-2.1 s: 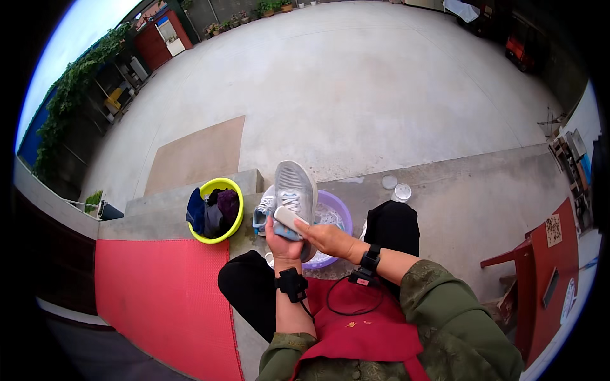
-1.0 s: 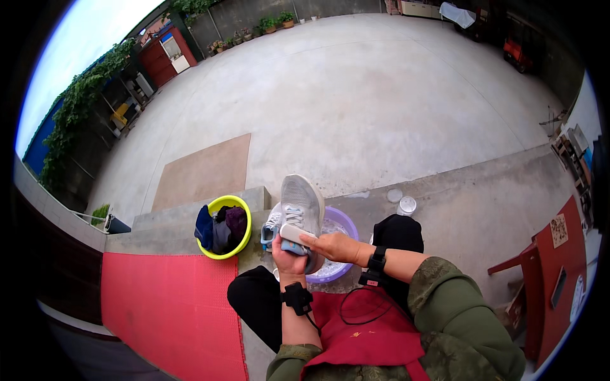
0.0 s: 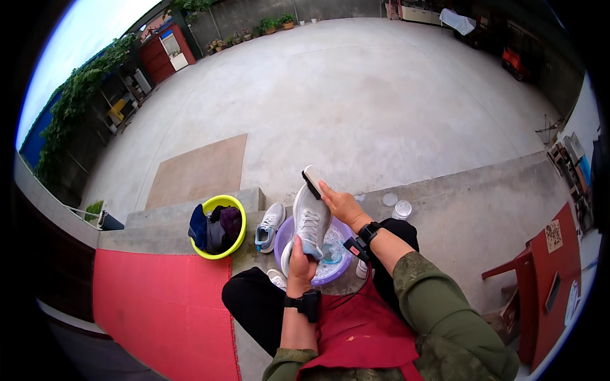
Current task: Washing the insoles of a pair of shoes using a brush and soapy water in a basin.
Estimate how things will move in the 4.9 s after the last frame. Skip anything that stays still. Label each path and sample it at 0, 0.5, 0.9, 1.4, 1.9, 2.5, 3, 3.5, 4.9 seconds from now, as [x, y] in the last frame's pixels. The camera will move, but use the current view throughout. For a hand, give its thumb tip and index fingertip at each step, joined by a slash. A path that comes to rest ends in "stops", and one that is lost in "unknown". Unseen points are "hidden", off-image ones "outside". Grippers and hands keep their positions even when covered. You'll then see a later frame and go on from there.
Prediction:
light grey sneaker with blue trim: [308, 227] [307, 228] [310, 226] [298, 231] [309, 231] [311, 226] [307, 228] [311, 234] [260, 227]
white scrub brush with black bristles: [318, 190] [317, 198] [323, 186] [307, 218] [314, 204] [312, 238] [299, 253] [326, 211] [328, 194]
left hand: [291, 233]/[308, 222] [301, 234]/[314, 224] [302, 236]/[314, 228] [289, 235]/[305, 228] [282, 234]/[306, 224] [282, 234]/[306, 222] [276, 237]/[298, 225] [280, 236]/[305, 225] [254, 225]/[255, 224]
right hand: [319, 203]/[314, 187] [321, 204]/[316, 188] [326, 194]/[325, 175] [312, 226]/[306, 209] [317, 210]/[313, 194] [319, 243]/[312, 227] [310, 262]/[299, 247] [329, 215]/[326, 200] [327, 197]/[331, 186]

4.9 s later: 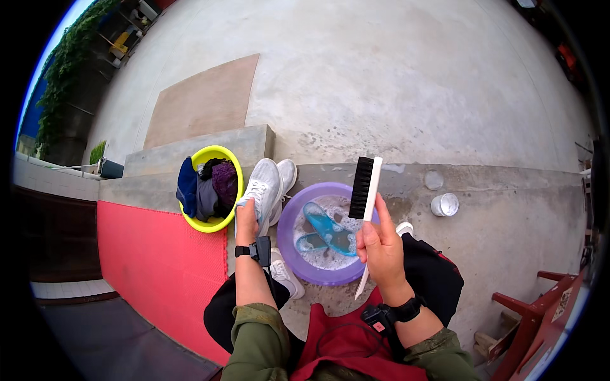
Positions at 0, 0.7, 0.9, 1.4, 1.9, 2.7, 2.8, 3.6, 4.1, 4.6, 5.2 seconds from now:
white scrub brush with black bristles: [368, 213] [331, 235] [331, 233] [359, 224] [363, 224] [337, 223] [341, 228] [344, 244] [338, 252] [318, 242] [315, 268]
blue insole: [327, 228] [327, 228] [327, 228] [327, 228] [327, 228] [309, 244] [311, 247] [323, 284] [315, 291] [314, 270] [302, 254]
left hand: [252, 195]/[254, 191] [265, 193]/[258, 194] [266, 194]/[256, 192] [312, 212]/[306, 207] [322, 227]/[321, 224] [306, 235]/[308, 231] [304, 236]/[308, 230] [341, 298]/[327, 272] [286, 247]/[315, 243] [290, 221]/[313, 215] [279, 221]/[303, 217]
right hand: [366, 224]/[375, 193] [326, 250]/[337, 224] [325, 249]/[337, 221] [352, 236]/[363, 208] [355, 238]/[366, 211] [332, 230]/[334, 208] [336, 234]/[340, 214] [335, 249]/[340, 226] [331, 265]/[337, 228] [327, 248]/[319, 229] [320, 276]/[314, 260]

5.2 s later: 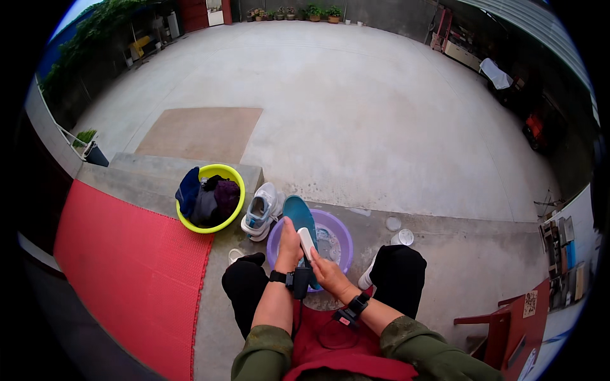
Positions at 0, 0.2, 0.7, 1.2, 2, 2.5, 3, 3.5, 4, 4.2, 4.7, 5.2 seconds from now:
white scrub brush with black bristles: [310, 252] [318, 214] [312, 221] [312, 249] [317, 239] [321, 246] [339, 236] [339, 226] [322, 241] [337, 216] [339, 212] [319, 222]
blue insole: [305, 233] [321, 249] [318, 253] [311, 251] [321, 240] [322, 244] [316, 245] [316, 232] [311, 225] [329, 230] [330, 230] [308, 224]
left hand: [285, 215]/[302, 217] [301, 219]/[317, 216] [295, 217]/[311, 215] [289, 217]/[304, 219] [301, 213]/[317, 212] [303, 216]/[318, 216] [292, 215]/[302, 212] [315, 229]/[322, 226] [308, 220]/[315, 215] [319, 222]/[327, 217] [325, 223]/[332, 218] [298, 217]/[314, 214]
right hand: [312, 261]/[311, 243] [319, 230]/[320, 212] [315, 231]/[314, 214] [314, 257]/[311, 241] [317, 247]/[317, 230] [321, 254]/[322, 236] [334, 240]/[345, 219] [335, 231]/[344, 214] [324, 248]/[323, 231] [336, 224]/[338, 211] [338, 221]/[342, 206] [321, 233]/[322, 214]

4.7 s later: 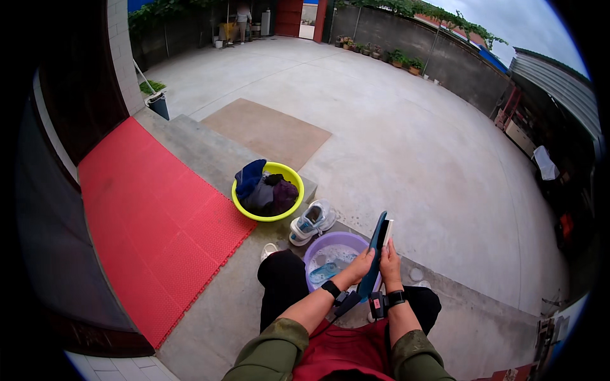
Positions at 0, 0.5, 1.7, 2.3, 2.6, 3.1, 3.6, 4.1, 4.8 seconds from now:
white scrub brush with black bristles: [386, 242] [370, 243] [368, 257] [353, 272] [364, 250] [353, 274] [371, 260] stops
blue insole: [374, 254] [358, 243] [356, 232] [352, 236] [353, 235] [355, 240] [358, 241] stops
left hand: [373, 246]/[379, 244] [353, 233]/[365, 236] [353, 239]/[362, 240] [344, 229]/[363, 236] [347, 231]/[363, 238] [347, 229]/[364, 239] [358, 246]/[361, 247] [359, 251]/[362, 249] [355, 255]/[361, 247]
right hand: [383, 249]/[390, 238] [368, 252]/[374, 237] [360, 267]/[365, 253] [356, 274]/[361, 259] [364, 262]/[369, 247] [356, 278]/[362, 262] [371, 265]/[381, 252] [369, 267]/[379, 254] [368, 268]/[377, 257]

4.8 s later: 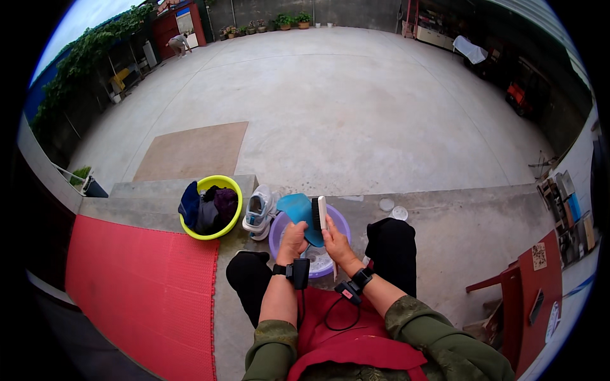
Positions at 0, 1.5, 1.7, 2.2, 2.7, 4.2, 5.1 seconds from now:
white scrub brush with black bristles: [322, 224] [321, 212] [304, 225] [309, 232] [330, 224] [328, 226] [320, 253]
blue insole: [303, 213] [311, 226] [298, 221] [302, 225] [308, 224] [306, 222] [313, 268]
left hand: [306, 223]/[308, 213] [302, 212]/[307, 205] [292, 206]/[299, 202] [287, 211]/[297, 209] [289, 209]/[301, 208] [292, 208]/[299, 207] [308, 262]/[308, 264]
right hand: [323, 229]/[327, 214] [323, 217]/[325, 202] [314, 230]/[312, 214] [314, 234]/[313, 217] [321, 218]/[321, 215] [318, 224]/[318, 224] [322, 257]/[320, 250]

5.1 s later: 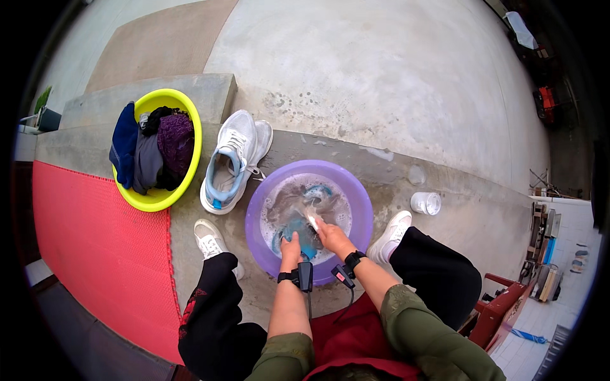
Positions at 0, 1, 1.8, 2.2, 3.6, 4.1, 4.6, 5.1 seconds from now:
white scrub brush with black bristles: [314, 223] [318, 257] [303, 288] [315, 271] [371, 247] [325, 260] [333, 224] [316, 255]
blue insole: [300, 237] [321, 239] [299, 232] [315, 229] [332, 241] [293, 221] [304, 218] [292, 215]
left hand: [294, 230]/[293, 228] [298, 231]/[303, 230] [260, 220]/[278, 213] [274, 223]/[290, 214] [315, 240]/[333, 229] [286, 228]/[290, 212] [299, 222]/[306, 210] [296, 218]/[302, 206]
right hand: [317, 231]/[315, 218] [322, 263]/[320, 245] [309, 287]/[307, 270] [317, 275]/[317, 257] [361, 251]/[371, 224] [323, 267]/[327, 247] [331, 234]/[336, 212] [325, 260]/[329, 239]

